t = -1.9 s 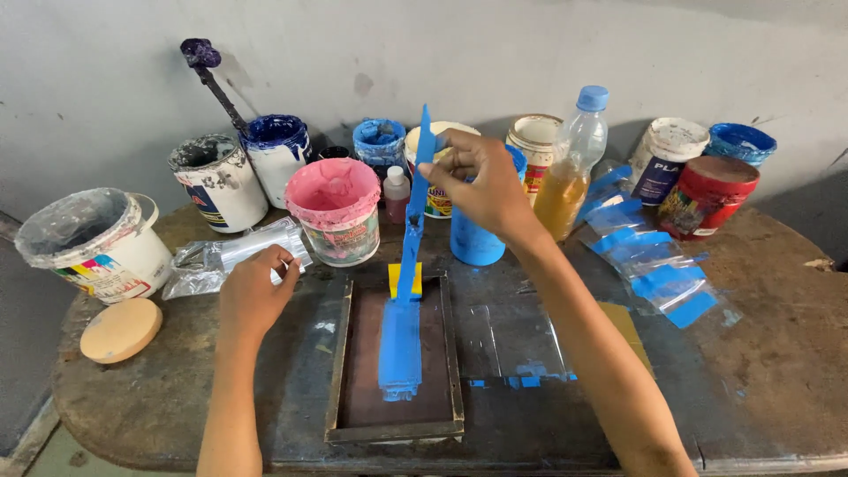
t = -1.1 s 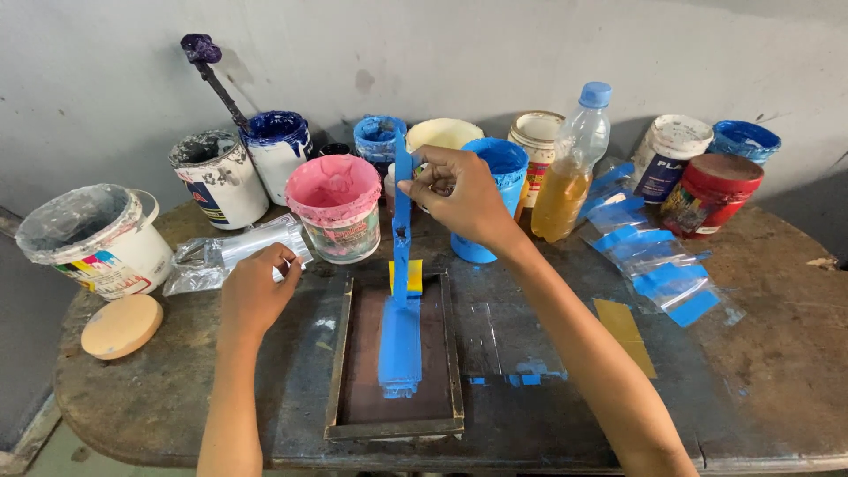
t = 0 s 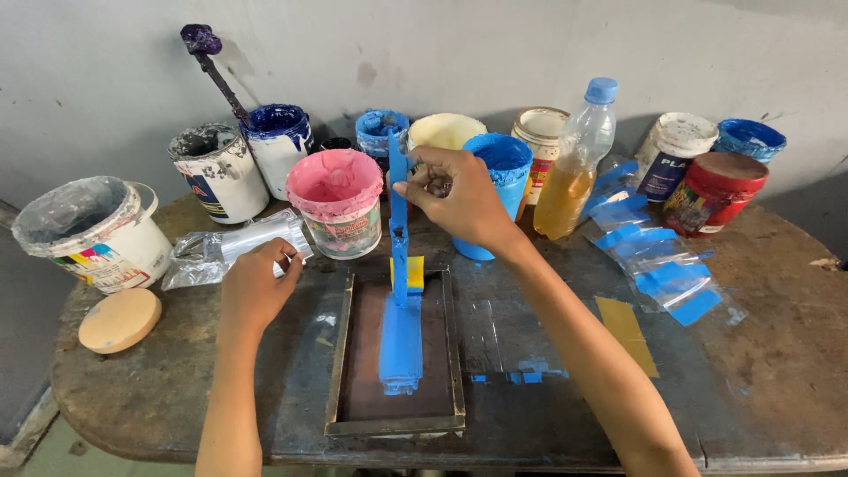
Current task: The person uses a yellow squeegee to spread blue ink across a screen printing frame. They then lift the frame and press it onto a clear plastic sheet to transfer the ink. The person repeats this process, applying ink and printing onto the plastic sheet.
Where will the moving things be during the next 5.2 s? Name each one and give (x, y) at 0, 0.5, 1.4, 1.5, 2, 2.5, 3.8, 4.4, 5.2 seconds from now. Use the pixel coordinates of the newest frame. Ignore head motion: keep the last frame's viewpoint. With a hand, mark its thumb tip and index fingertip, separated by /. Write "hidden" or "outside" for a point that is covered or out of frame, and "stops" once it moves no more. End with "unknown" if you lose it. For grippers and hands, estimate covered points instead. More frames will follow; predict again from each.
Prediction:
blue ink-coated stirring stick: (399, 216) (407, 210) (557, 117) (540, 136) (526, 150) stops
left hand: (299, 258)/(296, 263) (300, 258)/(298, 263) (315, 318)/(310, 316) (311, 318)/(306, 315) (325, 339)/(322, 334) (338, 347)/(329, 332) (340, 345)/(345, 313) (342, 347)/(346, 316) (366, 377)/(339, 302)
right hand: (408, 185)/(401, 177) (417, 179)/(412, 170) (587, 90)/(594, 83) (557, 118)/(571, 128) (547, 143)/(596, 125) (427, 226)/(420, 189) (531, 282)/(504, 278) (554, 283)/(541, 287) (421, 254)/(409, 239)

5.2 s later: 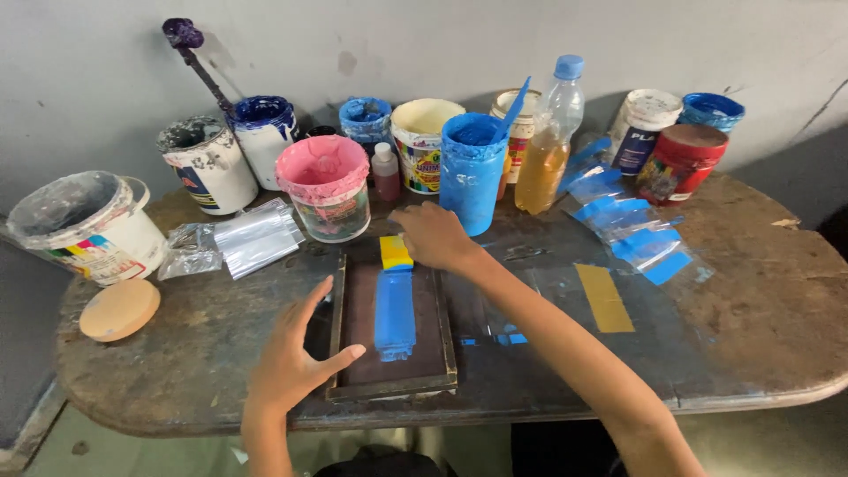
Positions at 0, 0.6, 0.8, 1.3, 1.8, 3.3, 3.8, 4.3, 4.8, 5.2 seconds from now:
yellow squeegee: (396, 253) (396, 253) (396, 253) (390, 260) (387, 264) (383, 269) (384, 275) (384, 282) (385, 291) (383, 296)
left hand: (359, 346)/(331, 280) (361, 348)/(336, 286) (392, 380)/(335, 299) (431, 385)/(333, 305) stops
right hand: (407, 234)/(395, 220) (402, 231)/(409, 239) (395, 237)/(396, 230) (389, 259)/(390, 250) (394, 264)/(400, 264) (397, 269)/(390, 268) (400, 277)/(402, 281) (402, 283)/(406, 292) (413, 293)/(409, 300) (412, 298)/(410, 306)

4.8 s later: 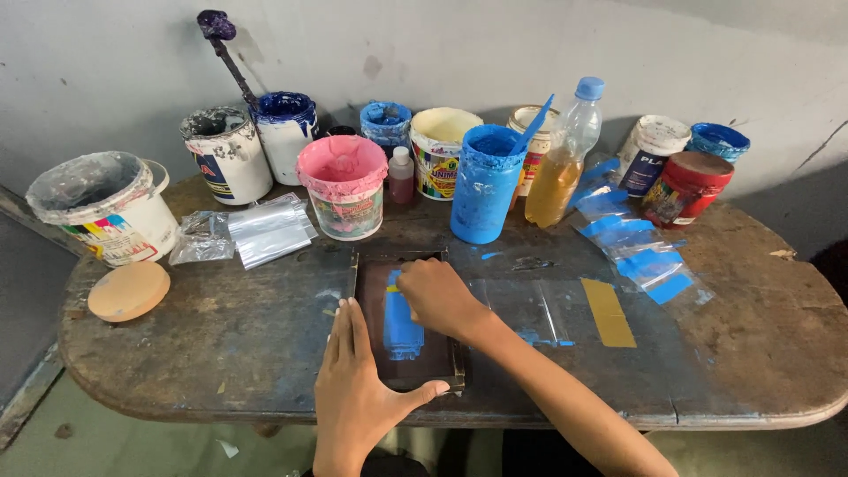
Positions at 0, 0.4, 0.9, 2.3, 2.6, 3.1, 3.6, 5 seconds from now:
yellow squeegee: (400, 290) (399, 295) (399, 310) (403, 339) (403, 344) (403, 346) (401, 345) (409, 254)
right hand: (428, 294)/(425, 300) (427, 299)/(425, 306) (423, 312)/(426, 319) (442, 352)/(424, 357) (440, 354)/(426, 360) (444, 361)/(427, 365) (440, 355)/(429, 360) (410, 247)/(396, 233)

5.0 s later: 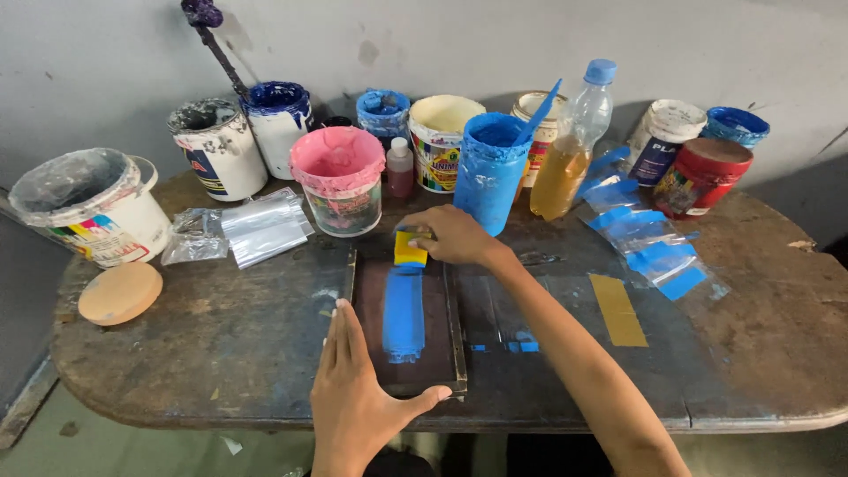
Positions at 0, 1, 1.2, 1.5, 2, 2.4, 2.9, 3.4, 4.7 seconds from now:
left hand: (450, 387)/(341, 302) (450, 386)/(344, 301) (450, 387)/(346, 302) (448, 388)/(349, 302) (432, 391)/(346, 304) (419, 394)/(382, 324) (407, 400)/(387, 355) (411, 391)/(370, 384) (408, 393)/(360, 393)
right hand: (411, 243)/(396, 228) (405, 250)/(397, 236) (405, 249)/(399, 237) (406, 247)/(404, 237) (407, 233)/(401, 211) (457, 253)/(449, 239) (522, 306)/(508, 290) (517, 324)/(499, 305) (515, 321)/(500, 301)

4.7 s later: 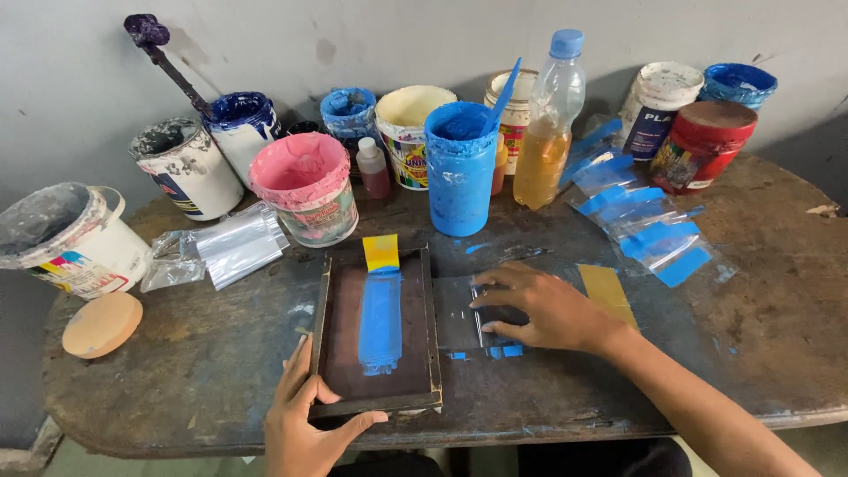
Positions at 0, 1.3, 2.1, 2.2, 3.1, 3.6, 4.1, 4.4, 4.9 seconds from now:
right hand: (488, 328)/(473, 308) (558, 260)/(522, 238) (556, 262)/(525, 240) stops

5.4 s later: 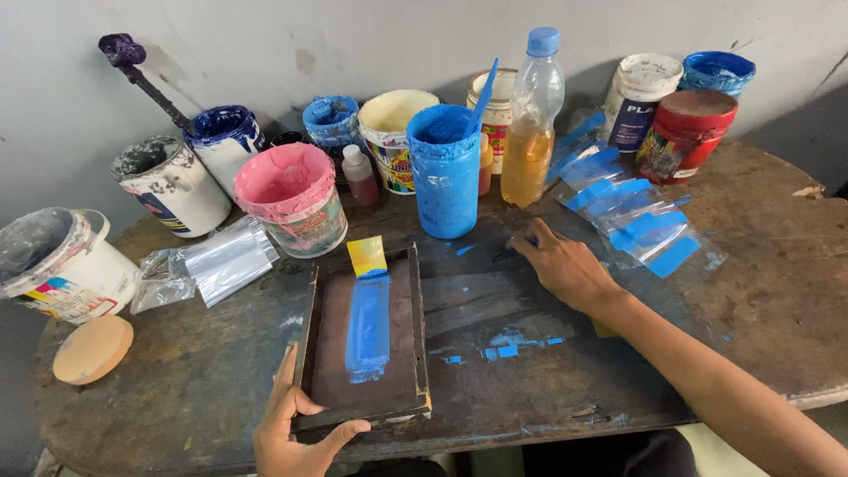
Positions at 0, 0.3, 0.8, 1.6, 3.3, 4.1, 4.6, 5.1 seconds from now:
yellow squeegee: (367, 256) (367, 256) (367, 256) (367, 256) (284, 253) (425, 245) stops
wooden screen printing frame: (364, 335) (364, 335) (364, 333) (363, 333) (292, 362) (434, 321) (430, 321) (429, 326)
left hand: (363, 414)/(316, 424) (363, 415)/(315, 423) (359, 413)/(310, 424) (352, 410)/(307, 427) outside/(231, 427) (457, 405)/(400, 412) (453, 404)/(397, 412) (450, 408)/(394, 414)
right hand: (544, 259)/(513, 239) (544, 259)/(513, 239) (546, 259)/(513, 239) (545, 261)/(514, 238) (531, 241)/(519, 234) (496, 265)/(479, 236) (483, 267)/(463, 239) (483, 268)/(463, 241)

